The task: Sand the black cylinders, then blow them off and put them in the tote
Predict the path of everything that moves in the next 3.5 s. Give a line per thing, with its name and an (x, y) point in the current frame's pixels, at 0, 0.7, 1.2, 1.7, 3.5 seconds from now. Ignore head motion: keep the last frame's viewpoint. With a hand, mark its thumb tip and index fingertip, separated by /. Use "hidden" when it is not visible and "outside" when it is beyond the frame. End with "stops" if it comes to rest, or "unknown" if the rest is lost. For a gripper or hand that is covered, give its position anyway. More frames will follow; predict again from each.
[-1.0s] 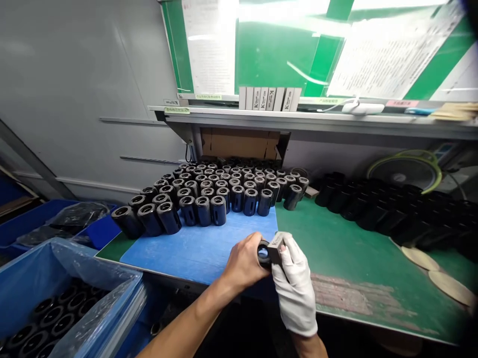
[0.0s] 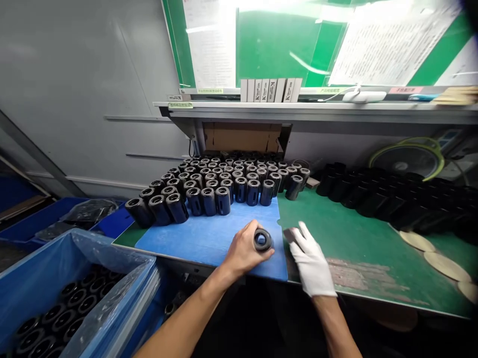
black cylinder: (261, 240) (245, 245) (257, 247) (271, 248) (257, 244)
gray-brown sanding pad: (290, 236) (250, 227) hidden hidden (266, 206)
left hand: (271, 253)/(264, 239) (261, 249)/(260, 236) unknown
right hand: (294, 242)/(292, 226) (254, 248)/(251, 229) unknown

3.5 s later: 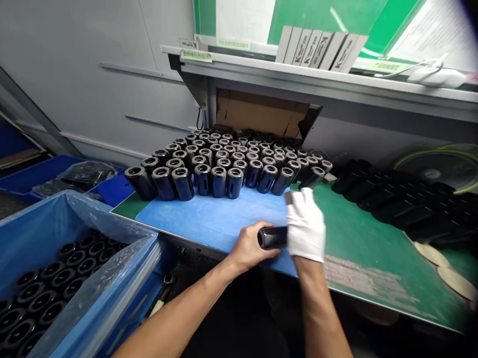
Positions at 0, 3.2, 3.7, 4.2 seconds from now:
black cylinder: (274, 238) (350, 235) stops
black cylinder: hidden (282, 250) (283, 246) (269, 239)
gray-brown sanding pad: (290, 199) hidden hidden (329, 250)
left hand: (280, 252)/(277, 232) (280, 253)/(283, 236) (279, 252)/(283, 238) (269, 253)/(267, 230)

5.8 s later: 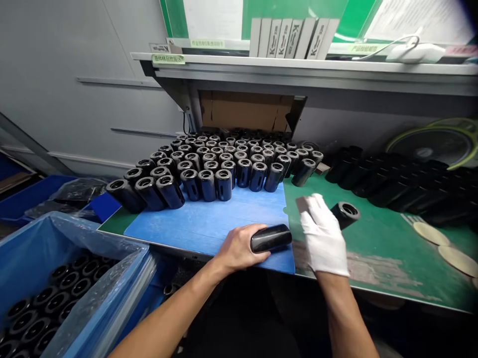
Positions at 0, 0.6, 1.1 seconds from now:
gray-brown sanding pad: hidden (270, 252) (309, 210)

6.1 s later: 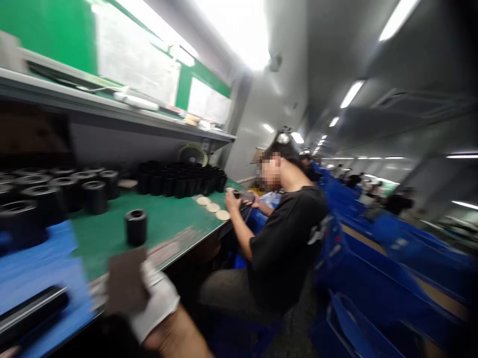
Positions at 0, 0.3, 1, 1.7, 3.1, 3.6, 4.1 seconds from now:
black cylinder: hidden (46, 320) (61, 313) (56, 312) (62, 310) (59, 315) (64, 310)
gray-brown sanding pad: hidden (146, 263) (95, 284) (8, 320) hidden hidden hidden

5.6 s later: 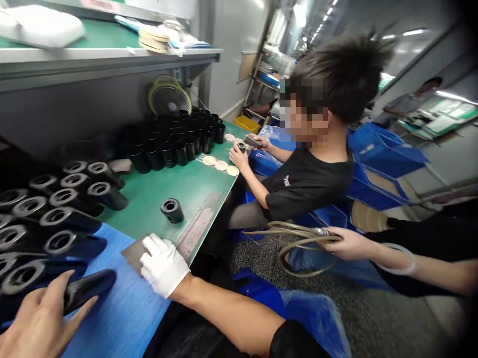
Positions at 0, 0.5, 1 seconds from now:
air hose with blow gun: (300, 247) (300, 247) (247, 247)

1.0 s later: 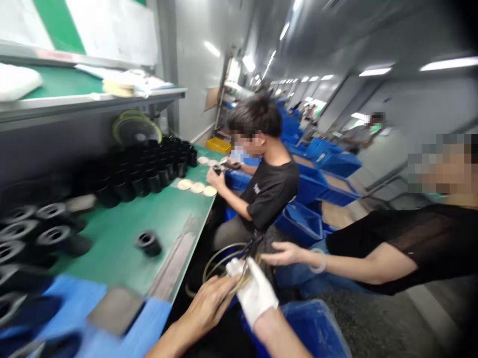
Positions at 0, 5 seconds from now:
left hand: (230, 300)/(242, 281) outside

